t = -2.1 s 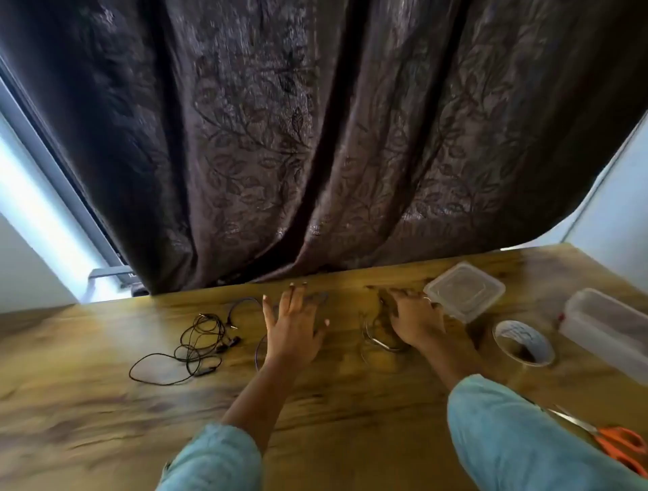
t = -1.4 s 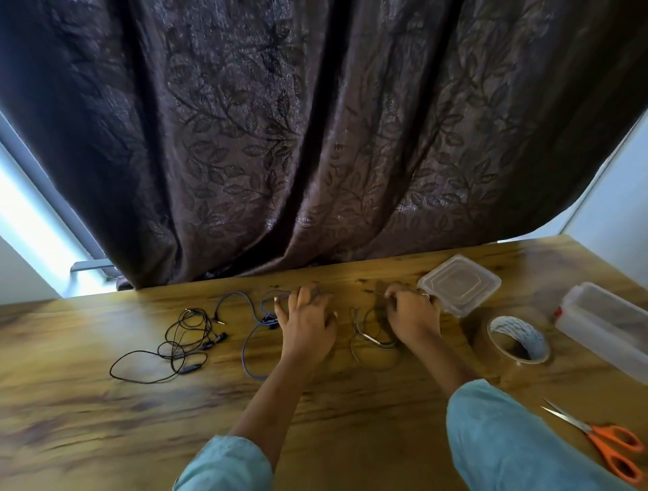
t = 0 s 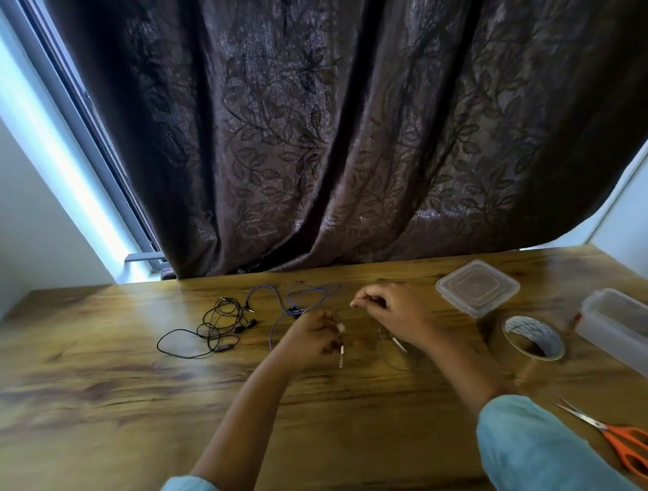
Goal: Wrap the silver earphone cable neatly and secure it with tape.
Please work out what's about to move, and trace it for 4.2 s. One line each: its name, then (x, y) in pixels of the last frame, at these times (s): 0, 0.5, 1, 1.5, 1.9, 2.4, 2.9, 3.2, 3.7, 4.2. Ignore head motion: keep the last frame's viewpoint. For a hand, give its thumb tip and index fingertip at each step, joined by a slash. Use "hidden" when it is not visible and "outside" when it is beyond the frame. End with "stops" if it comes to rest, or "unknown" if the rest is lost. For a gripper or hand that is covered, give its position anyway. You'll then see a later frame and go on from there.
silver earphone cable: (385, 339) (408, 349) (397, 348) (399, 348) (402, 351) (390, 318) (361, 268) (350, 304) (344, 306) (339, 335)
left hand: (340, 332)/(342, 327) (322, 377)/(327, 382) (359, 345)/(352, 352) (386, 335)/(386, 339) (383, 338)/(385, 340) (388, 262)/(384, 244) (379, 249)/(348, 218) (329, 231)/(328, 230) (305, 248)/(315, 244) (310, 237)/(328, 237)
right hand: (351, 300)/(349, 304) (345, 331)/(347, 334) (435, 325)/(431, 323) (440, 333)/(442, 315) (442, 327)/(440, 322) (398, 267)/(388, 242) (394, 233)/(395, 206) (386, 259)/(371, 244) (404, 346)/(403, 354) (400, 390)/(390, 364)

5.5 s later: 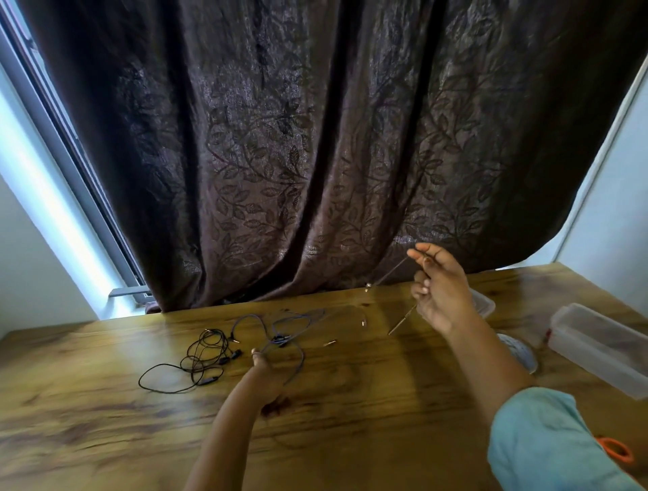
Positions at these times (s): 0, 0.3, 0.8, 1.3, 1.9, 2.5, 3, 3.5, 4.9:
silver earphone cable: (370, 309) (369, 325) (352, 345) (341, 353) (324, 367) (319, 375) (324, 369) (332, 359) (339, 361)
left hand: (293, 371)/(263, 352) (282, 373)/(266, 404) (315, 338)/(293, 337) (284, 278)/(294, 269) (252, 285)/(250, 281) (223, 250)/(230, 275) (246, 271)/(265, 300) (315, 297)/(319, 327) (277, 304)/(283, 320)
right hand: (423, 258)/(414, 249) (413, 255)/(404, 232) (386, 277)/(364, 257) (366, 306)/(345, 295) (378, 326)/(370, 328) (330, 305)/(337, 328) (347, 305)/(350, 325) (332, 297)/(339, 317) (359, 302)/(363, 319)

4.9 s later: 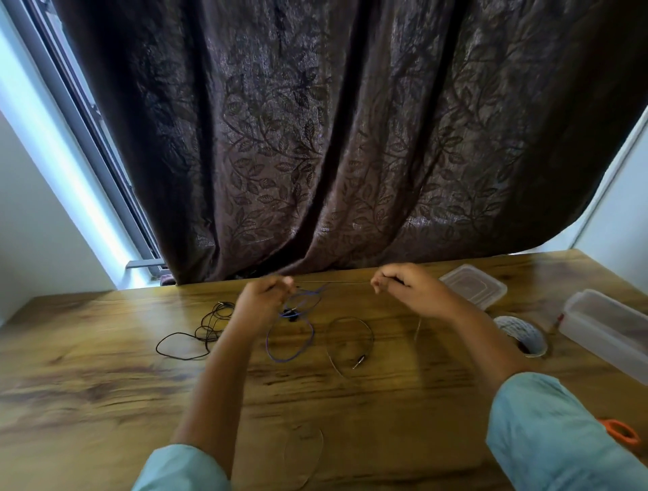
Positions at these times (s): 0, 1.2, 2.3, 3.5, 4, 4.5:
silver earphone cable: (349, 334) (344, 344) (350, 375) (379, 309) (344, 291) (370, 305)
left hand: (290, 277)/(295, 293) (336, 283)/(345, 296) (316, 268)/(331, 275) (387, 285)/(402, 263) (335, 263)/(335, 239) (370, 307)/(375, 278)
right hand: (371, 278)/(374, 295) (412, 211)/(438, 234) (374, 255)/(367, 271) (384, 249)/(384, 251) (359, 308)/(349, 312) (387, 281)/(386, 288)

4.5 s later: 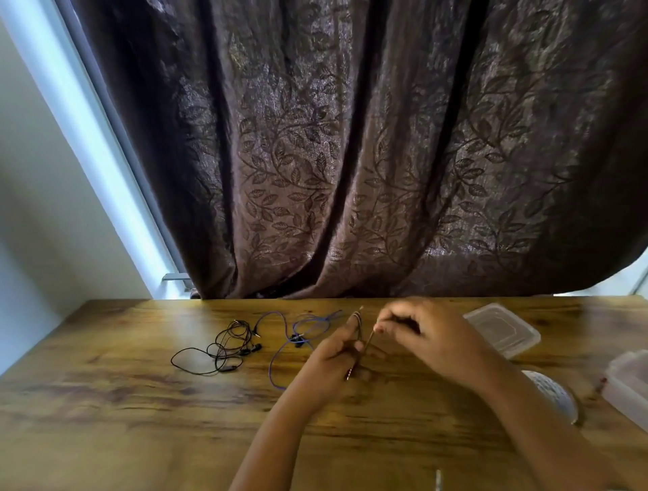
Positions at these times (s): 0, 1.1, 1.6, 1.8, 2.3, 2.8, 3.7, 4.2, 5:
silver earphone cable: (356, 347) (328, 319) (357, 354) (347, 347) (332, 315) (351, 339) (336, 333) (330, 331) (342, 365)
left hand: (360, 348)/(370, 317) (332, 307)/(319, 270) (365, 350)/(381, 336) (351, 350)/(373, 323) (324, 299)/(324, 273) (354, 342)/(358, 311) (332, 311)/(341, 284) (323, 315)/(323, 288) (334, 347)/(354, 348)
right hand: (372, 325)/(372, 332) (361, 368)/(356, 380) (366, 312)/(364, 310) (364, 306)/(357, 309) (348, 354)/(335, 361) (371, 334)/(370, 340) (363, 333)/(352, 339) (367, 368)/(351, 366) (357, 338)/(328, 332)

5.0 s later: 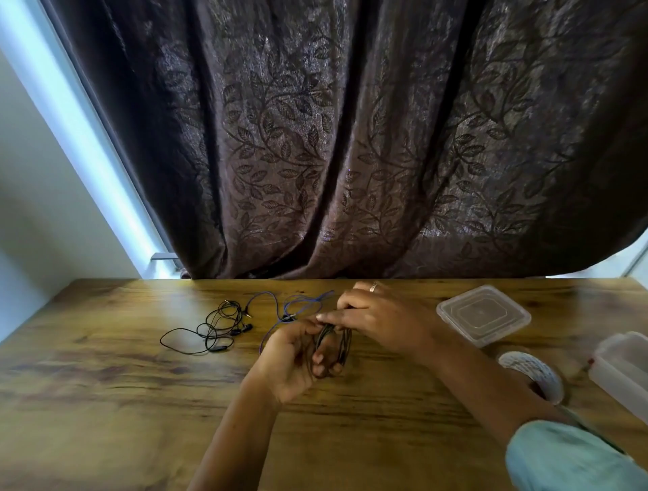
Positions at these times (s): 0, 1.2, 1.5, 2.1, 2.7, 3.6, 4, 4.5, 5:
silver earphone cable: (331, 346) (340, 345) (345, 347) (356, 362) (389, 405) (440, 374) (455, 350) (459, 335) (464, 333)
roll of brown tape: (531, 379) (531, 379) (531, 379) (531, 379) (531, 379) (521, 378) (517, 374) (495, 391) (496, 391)
left hand: (323, 328)/(343, 330) (338, 317)/(346, 330) (339, 310)/(346, 330) (339, 327)/(346, 346) (376, 374)/(379, 395) (436, 353)/(442, 364) (489, 383)/(460, 355) (482, 360)/(457, 343) (472, 346)/(458, 337)
right hand: (348, 319)/(317, 313) (342, 314)/(331, 300) (349, 312)/(344, 321) (350, 330)/(344, 341) (393, 377)/(387, 378) (523, 411)/(491, 366) (510, 386)/(499, 335) (487, 382)/(484, 349) (487, 384)/(486, 350)

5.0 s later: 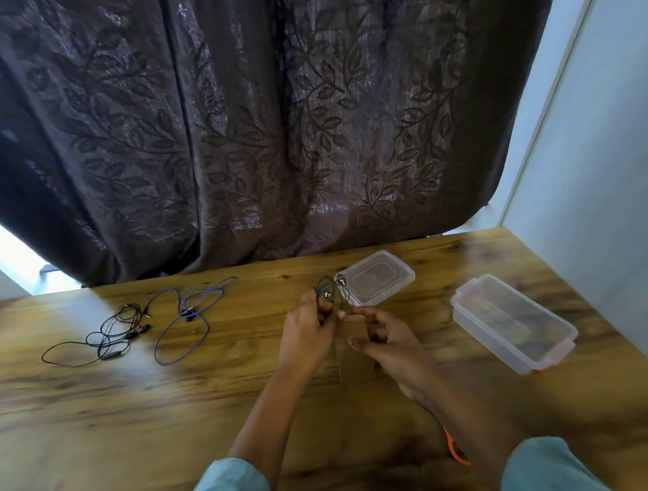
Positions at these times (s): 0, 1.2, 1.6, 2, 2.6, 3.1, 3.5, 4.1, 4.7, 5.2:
silver earphone cable: (332, 300) (324, 301) (309, 315) (255, 325) (184, 349) (189, 342) (204, 329) (199, 329) (208, 326) (212, 328)
roll of brown tape: (362, 347) (403, 328) (421, 340) stops
small piece of brown tape: hidden (337, 300) (321, 308) (264, 320) (194, 355) (192, 349) hidden hidden hidden hidden
left hand: (340, 311)/(327, 305) (332, 289)/(324, 304) (314, 296)/(306, 312) (262, 306)/(254, 322) (196, 343)/(189, 347) (182, 315)/(190, 335) (195, 315)/(203, 333) (182, 322)/(187, 322) (194, 324)/(196, 323) (198, 324)/(199, 331)
right hand: (347, 343)/(349, 312) (387, 336)/(376, 302) (330, 299)/(326, 284) (264, 318)/(263, 308) (202, 350)/(193, 350) (202, 341)/(188, 345) (209, 326)/(191, 323) (196, 332)/(192, 319) (204, 328)/(205, 314) (208, 327)/(214, 310)

